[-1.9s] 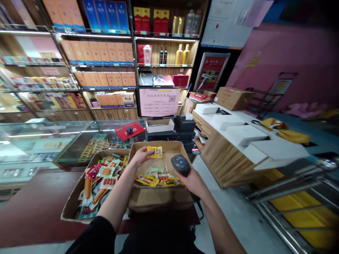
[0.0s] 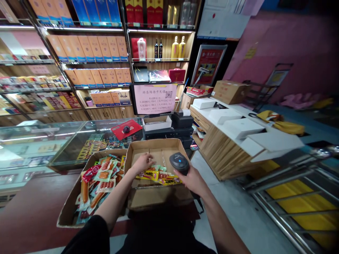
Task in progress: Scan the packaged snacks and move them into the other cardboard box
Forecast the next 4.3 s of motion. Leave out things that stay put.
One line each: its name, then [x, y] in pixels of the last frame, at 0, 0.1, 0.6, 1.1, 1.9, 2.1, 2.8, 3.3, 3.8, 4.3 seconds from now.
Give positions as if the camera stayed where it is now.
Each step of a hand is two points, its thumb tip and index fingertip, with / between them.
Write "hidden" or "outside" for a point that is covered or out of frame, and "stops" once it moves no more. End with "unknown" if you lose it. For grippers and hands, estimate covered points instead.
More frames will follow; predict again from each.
black handheld barcode scanner: [180, 164] [180, 163] [179, 161] [179, 160] [180, 160] [180, 160] [166, 158] [184, 162] [192, 165] [177, 159]
long yellow sausage packet: [148, 176] [148, 176] [153, 167] [157, 148] [153, 147] [152, 147] [92, 165] [95, 163] stops
small green snack packet: hidden hidden hidden [150, 168] [150, 168] [150, 168] [150, 168] [152, 168] [156, 165] [159, 145]
left hand: [153, 163]/[153, 162] [149, 164]/[149, 163] [147, 176]/[147, 168] [155, 146]/[156, 146] [150, 149]/[149, 146] [149, 149]/[147, 147] [105, 161]/[104, 160] [153, 171]/[154, 162] [154, 168]/[156, 163] [160, 144]/[155, 143]

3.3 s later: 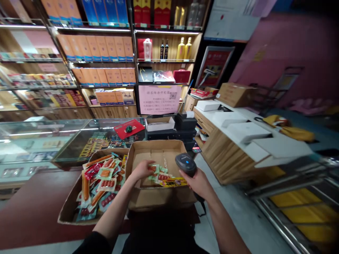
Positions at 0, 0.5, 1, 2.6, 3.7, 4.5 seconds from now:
black handheld barcode scanner: [186, 164] [194, 168] [180, 161] [182, 152] [173, 160] hidden
small green snack packet: [153, 169] [157, 165] [161, 146] [107, 166] stops
small green snack packet: hidden hidden [157, 170] [157, 170] [156, 146] [144, 144]
left hand: [154, 172]/[155, 163] [156, 169]/[157, 164] [162, 145]/[158, 143] [137, 149]/[134, 149] [156, 146]/[154, 145] [143, 145]/[141, 145]
right hand: [181, 170]/[182, 169] [189, 174]/[189, 173] [175, 168]/[175, 162] [178, 158]/[178, 155] [169, 166]/[170, 162] unknown

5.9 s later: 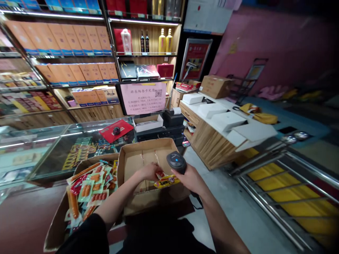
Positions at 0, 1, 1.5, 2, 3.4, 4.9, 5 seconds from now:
black handheld barcode scanner: [176, 162] [175, 159] [173, 159] hidden [184, 165] [170, 161] [168, 161]
small yellow snack packet: [159, 174] [156, 147] [151, 148] [87, 164] hidden hidden hidden
small green snack packet: hidden [153, 171] [153, 171] [153, 171] [157, 172] [153, 151] [152, 151]
left hand: [158, 181]/[163, 175] [156, 147]/[153, 146] [151, 147]/[148, 147] [91, 161]/[89, 161] [159, 174]/[155, 164] [157, 154]/[153, 149] [155, 154]/[151, 149]

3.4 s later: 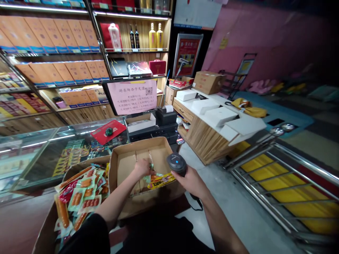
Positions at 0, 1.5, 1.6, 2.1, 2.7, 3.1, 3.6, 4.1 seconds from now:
black handheld barcode scanner: [177, 164] [162, 161] [159, 161] [151, 154] [168, 154] [179, 160] [177, 160] [172, 158]
small green snack packet: [151, 172] [146, 151] [144, 151] [88, 165] hidden hidden hidden hidden
yellow sausage packet and green packet bunch: hidden hidden hidden hidden [156, 179] [156, 179] [158, 181] [156, 162]
left hand: [153, 174]/[149, 164] [149, 154]/[146, 149] [147, 154]/[143, 150] [93, 167]/[91, 164] [136, 159]/[134, 155] [158, 173]/[159, 167] [152, 183]/[158, 177] [148, 166]/[148, 166]
right hand: [173, 171]/[173, 167] [158, 169]/[158, 163] [156, 170]/[155, 163] [148, 163]/[151, 161] [163, 162]/[165, 158] [174, 167]/[175, 162] [173, 168]/[173, 162] [168, 165]/[168, 159]

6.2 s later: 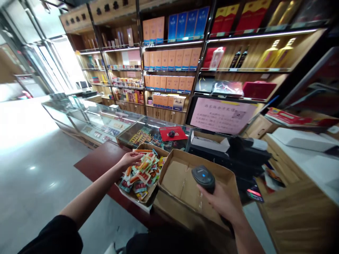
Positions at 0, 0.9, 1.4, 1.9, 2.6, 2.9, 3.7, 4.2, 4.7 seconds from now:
black handheld barcode scanner: [204, 179] [256, 223] [250, 228] [237, 213] [234, 208] [230, 204] [170, 192] [130, 192] [104, 174]
long yellow sausage packet: hidden [219, 194] [216, 190] [205, 174] [203, 172] [199, 169] hidden hidden hidden
left hand: [144, 155]/[141, 156] [211, 183]/[213, 181] [201, 182]/[204, 181] [196, 174]/[195, 170] [194, 171]/[194, 167] [191, 170]/[189, 166] [176, 189]/[175, 183] [139, 190]/[140, 186] [116, 174]/[116, 176]
right hand: [199, 185]/[200, 180] [246, 227]/[248, 221] [241, 233]/[243, 226] [230, 219]/[231, 210] [227, 212]/[227, 204] [223, 209]/[222, 202] [187, 205]/[185, 174] [171, 153]/[168, 153] [146, 193]/[143, 203]

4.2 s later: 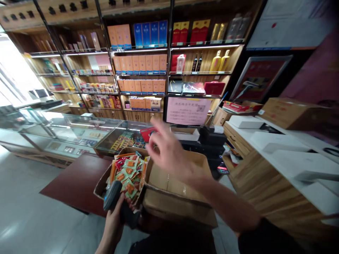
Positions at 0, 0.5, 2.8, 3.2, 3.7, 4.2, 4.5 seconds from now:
black handheld barcode scanner: [115, 199] [82, 191] [100, 176] [129, 174] [133, 175] [178, 185] [220, 208]
worn cardboard box with white edge: [124, 178] [123, 178] [147, 186] [161, 186] [178, 187] stops
left hand: [124, 194]/[125, 191] [98, 186]/[97, 189] [106, 184]/[111, 179] [135, 173]/[137, 175] [136, 171]/[141, 174] [184, 206]/[186, 197] [182, 205]/[183, 197]
right hand: [146, 147]/[144, 147] [133, 196]/[132, 207] unknown

